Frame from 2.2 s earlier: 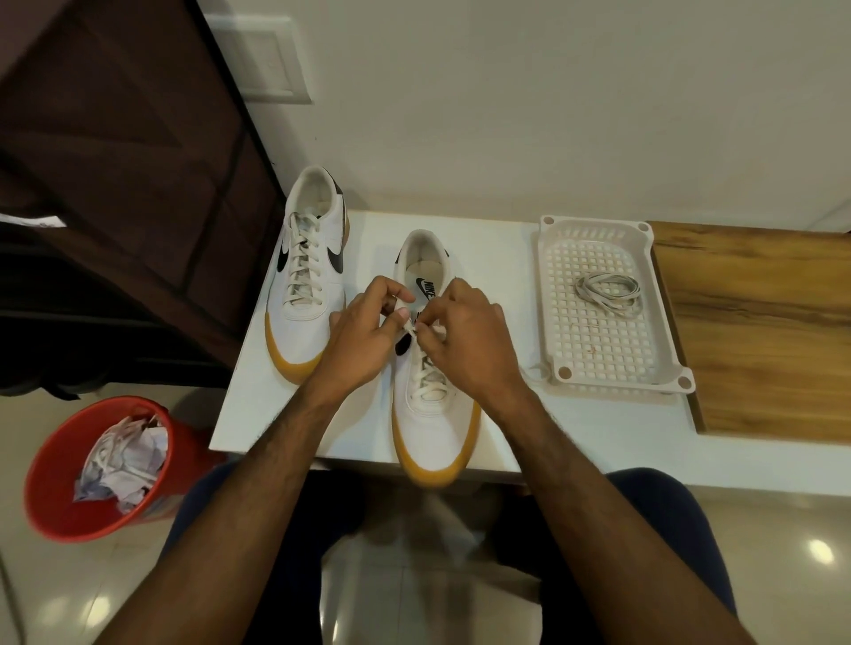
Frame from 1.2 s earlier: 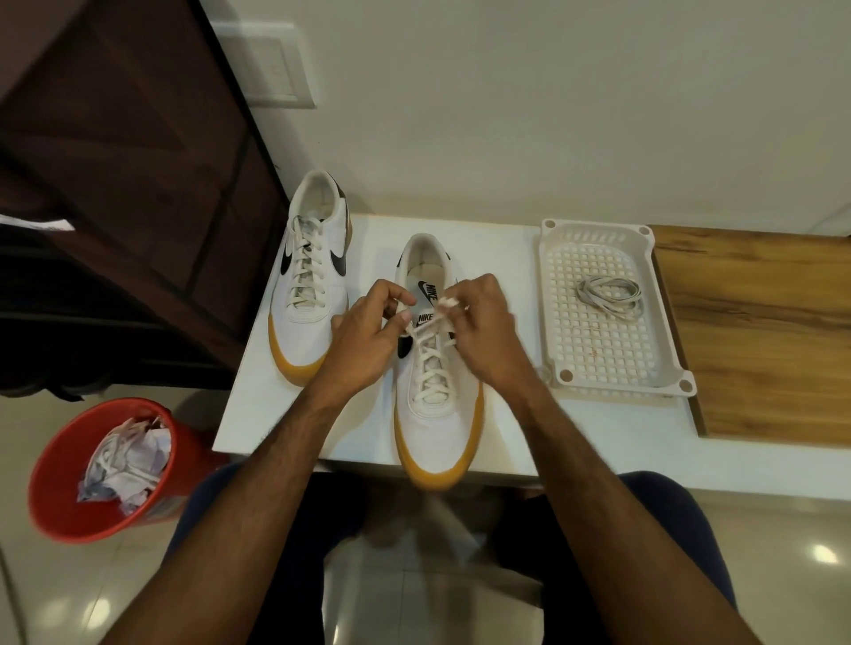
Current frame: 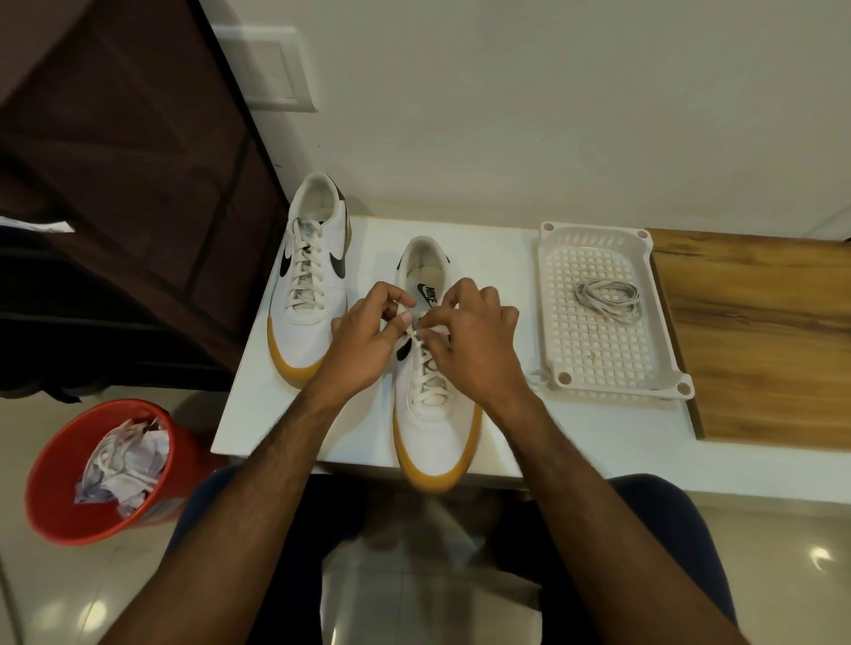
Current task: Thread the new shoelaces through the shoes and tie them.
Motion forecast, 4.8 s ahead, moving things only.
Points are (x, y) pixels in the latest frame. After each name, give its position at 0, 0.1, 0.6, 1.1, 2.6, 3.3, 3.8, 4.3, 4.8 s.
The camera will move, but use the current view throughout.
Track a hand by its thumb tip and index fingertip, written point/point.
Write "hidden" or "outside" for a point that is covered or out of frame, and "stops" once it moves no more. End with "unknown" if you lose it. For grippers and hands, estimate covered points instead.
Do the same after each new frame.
white shoelace: (427, 364) (426, 363) (427, 362) (448, 350) (437, 357) (427, 337) (433, 361) (434, 355) (436, 353)
left hand: (409, 309)/(415, 303) (409, 309)/(416, 303) (410, 307)/(415, 300) (405, 308)/(413, 306) (436, 331)/(436, 292) (382, 296)/(381, 299) (447, 331)/(432, 299) (422, 311)/(425, 301) (437, 312)/(434, 289)
right hand: (424, 326)/(419, 318) (426, 326)/(422, 325) (424, 322)/(419, 300) (506, 291)/(499, 299) (462, 313)/(447, 307) (462, 316)/(447, 307) (461, 310)/(446, 306) stops

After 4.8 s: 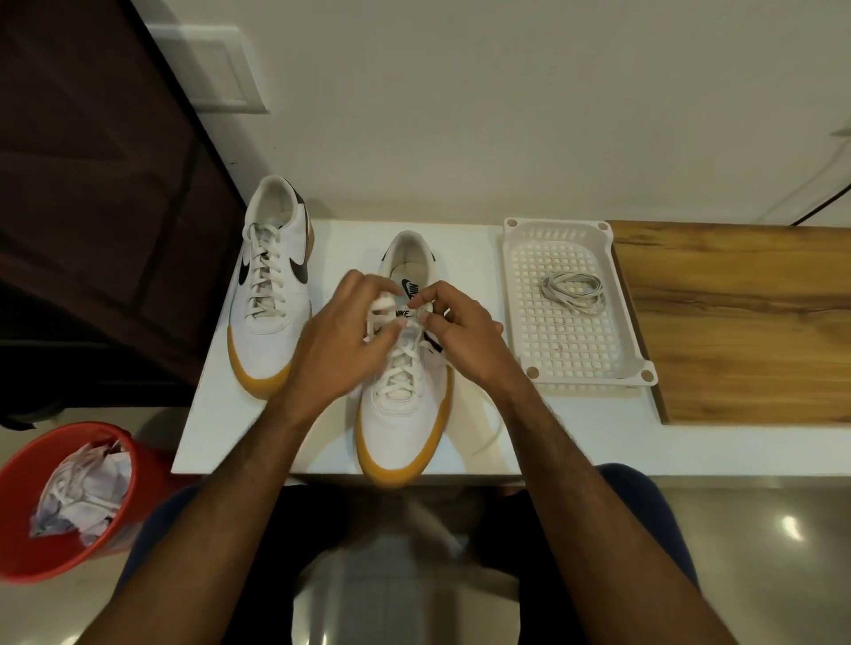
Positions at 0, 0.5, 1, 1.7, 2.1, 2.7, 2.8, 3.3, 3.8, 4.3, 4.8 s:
white shoelace: (400, 355) (389, 342) (397, 362) (390, 368) (396, 347) (398, 359) (404, 344) (397, 373) (403, 343) (392, 364) (421, 339)
left hand: (400, 313)/(396, 290) (318, 289)/(331, 287) (350, 309)/(345, 293) (377, 316)/(379, 308) (362, 310)/(365, 303) (380, 310)/(382, 300) stops
right hand: (422, 311)/(409, 305) (423, 310)/(410, 306) (416, 310)/(405, 308) (388, 333)/(388, 335) (451, 321)/(458, 338) (402, 321)/(403, 326) (438, 302)/(440, 317) (385, 327)/(384, 320) (446, 291)/(443, 306) (386, 323)/(388, 321) (469, 292)/(462, 313)

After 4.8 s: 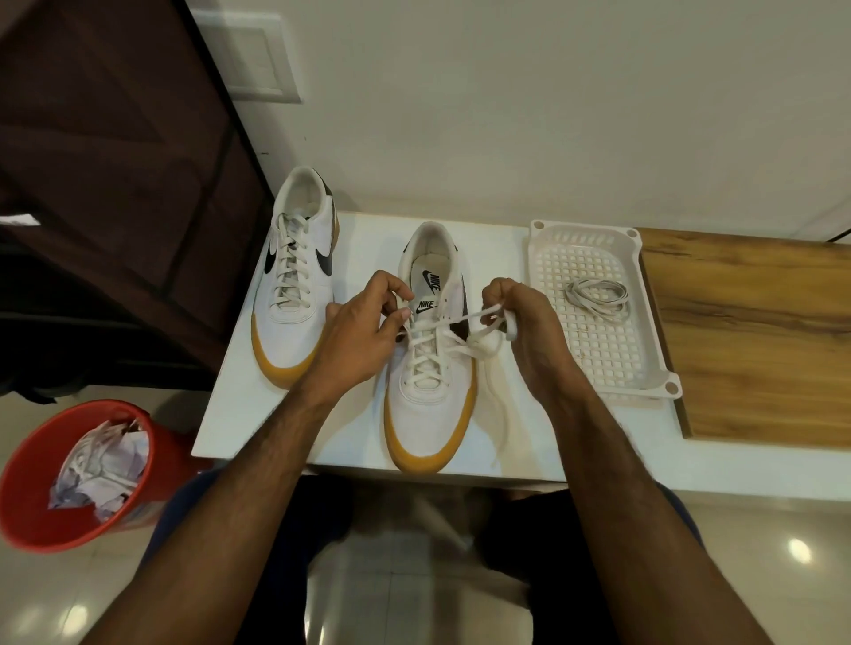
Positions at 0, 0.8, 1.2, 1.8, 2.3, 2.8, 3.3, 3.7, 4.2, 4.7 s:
white shoelace: (447, 338) (430, 348) (453, 348) (431, 366) (429, 355) (413, 342) (431, 357) (408, 339) (426, 352) (416, 353)
left hand: (406, 304)/(408, 294) (409, 306)/(410, 295) (402, 305)/(410, 304) (433, 332)/(426, 327) (423, 313)/(423, 288) (338, 292)/(350, 294) (431, 322)/(433, 315) (318, 266)/(330, 266) (414, 311)/(417, 314) (345, 311)/(362, 283)
right hand: (498, 293)/(490, 314) (436, 316)/(435, 316) (505, 300)/(504, 323) (449, 303)/(456, 323) (459, 303)/(458, 320) (460, 306)/(460, 322) (459, 305)/(462, 323) (459, 306)/(463, 324) (459, 305)/(464, 323) (448, 297)/(459, 322)

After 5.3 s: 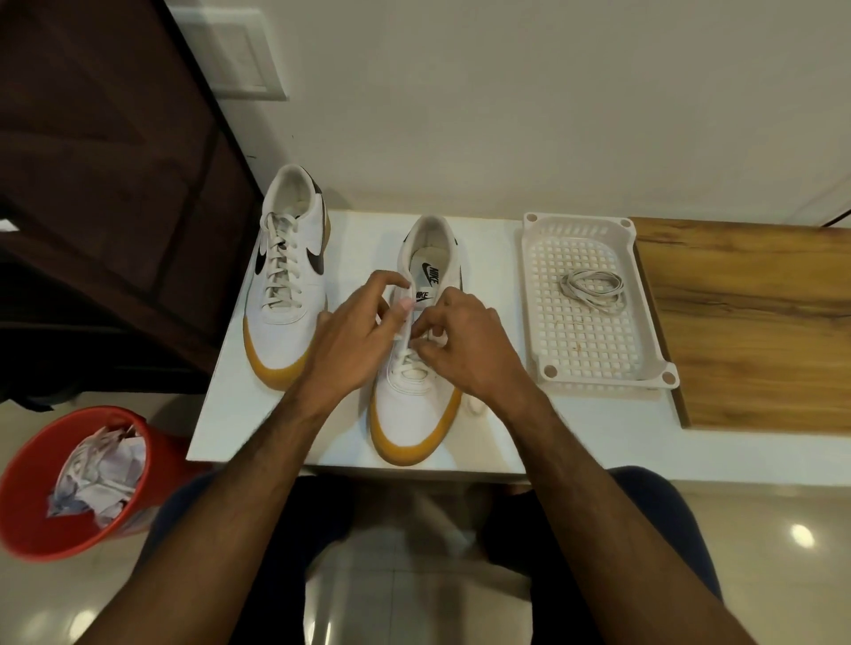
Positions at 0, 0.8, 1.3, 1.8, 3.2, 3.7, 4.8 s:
white sneaker with gum sole: (411, 350) (417, 342) (422, 334) (416, 341) (421, 322) (420, 323) (436, 322)
white shoelace: (410, 362) (414, 347) (422, 341) (412, 331) (425, 327) (420, 333) (439, 335)
left hand: (406, 295)/(409, 287) (393, 301)/(407, 298) (390, 301)/(405, 298) (391, 301)/(408, 293) (392, 294)/(408, 285) (393, 293)/(410, 285) (433, 329)/(423, 310)
right hand: (413, 337)/(410, 333) (411, 317)/(411, 306) (464, 291)/(460, 303) (411, 322)/(405, 308) (443, 284)/(453, 298) (434, 295)/(428, 303) (467, 293)/(483, 279)

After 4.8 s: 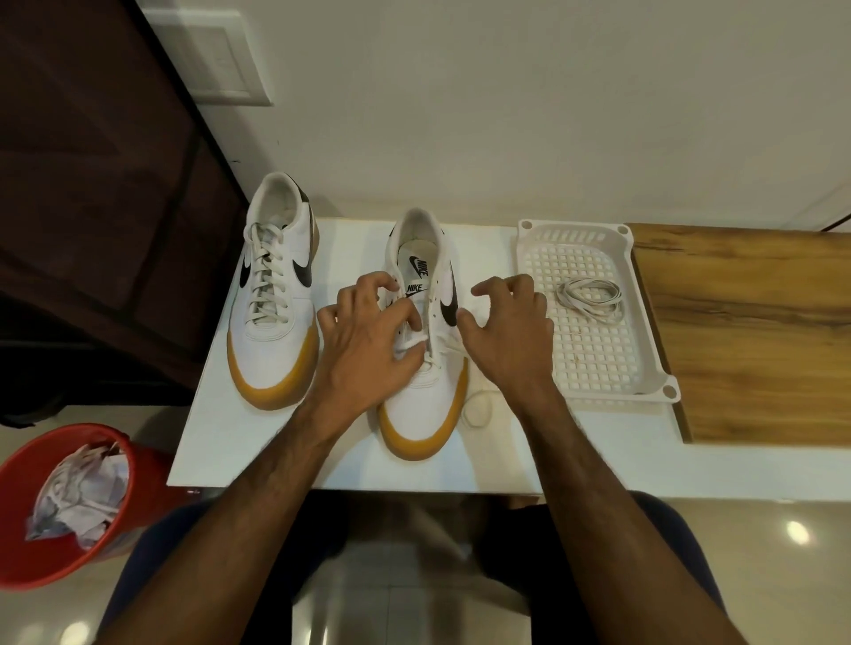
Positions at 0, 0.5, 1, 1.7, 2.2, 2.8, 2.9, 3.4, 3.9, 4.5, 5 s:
white shoelace: (431, 351) (415, 351) (428, 343) (425, 352) (410, 346) (424, 347) (420, 354) (415, 356) (423, 350) (401, 346) (407, 354)
left hand: (424, 345)/(414, 325) (399, 318)/(394, 322) (427, 339)/(422, 319) (414, 310)/(414, 282) (380, 285)/(383, 288) (422, 331)/(420, 327) (415, 316)/(417, 319) (417, 306)/(413, 280) (423, 324)/(419, 324) (360, 296)/(335, 263) (412, 306)/(392, 282)
right hand: (459, 307)/(476, 292) (453, 309)/(456, 321) (446, 314)/(440, 320) (447, 310)/(443, 322) (448, 311)/(444, 322) (445, 313)/(442, 325) (447, 313)/(443, 325) (446, 313)/(442, 326) (446, 313)/(442, 324) (438, 308)/(445, 304) (399, 349)/(408, 336)

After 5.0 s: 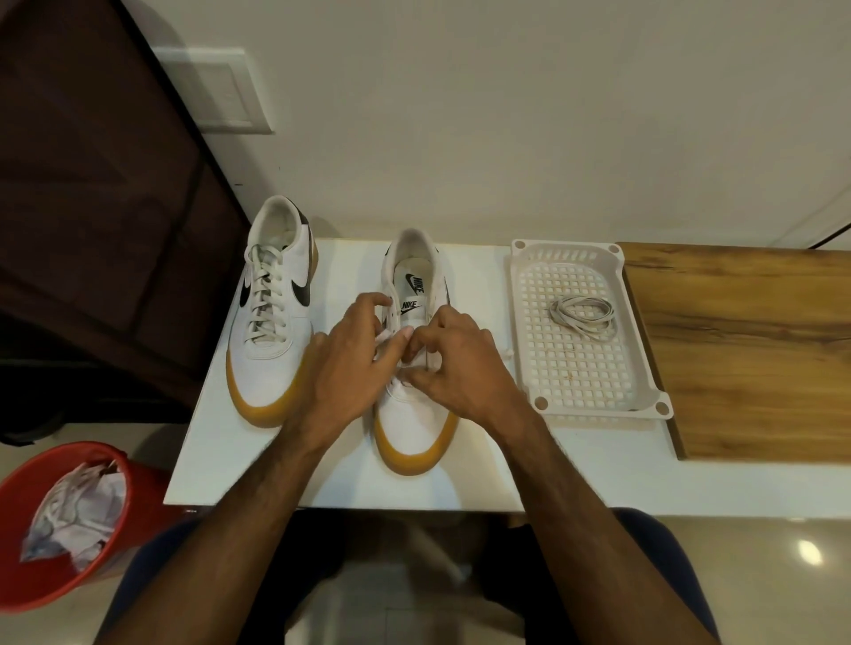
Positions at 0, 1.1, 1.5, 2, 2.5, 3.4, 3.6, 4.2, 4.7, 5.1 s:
white shoelace: (403, 371) (403, 370) (418, 366) (406, 371) (399, 369) (406, 364) (411, 352) (407, 359) (410, 351) (422, 345)
left hand: (408, 324)/(389, 301) (394, 337)/(379, 336) stops
right hand: (395, 367)/(404, 354) (413, 354)/(410, 354) (457, 326)/(449, 333) (426, 345)/(422, 344) (407, 346)/(393, 335) (406, 360)/(400, 352) (436, 338)/(439, 327) (407, 359)/(399, 350) (423, 347)/(403, 322) (453, 325)/(456, 321)

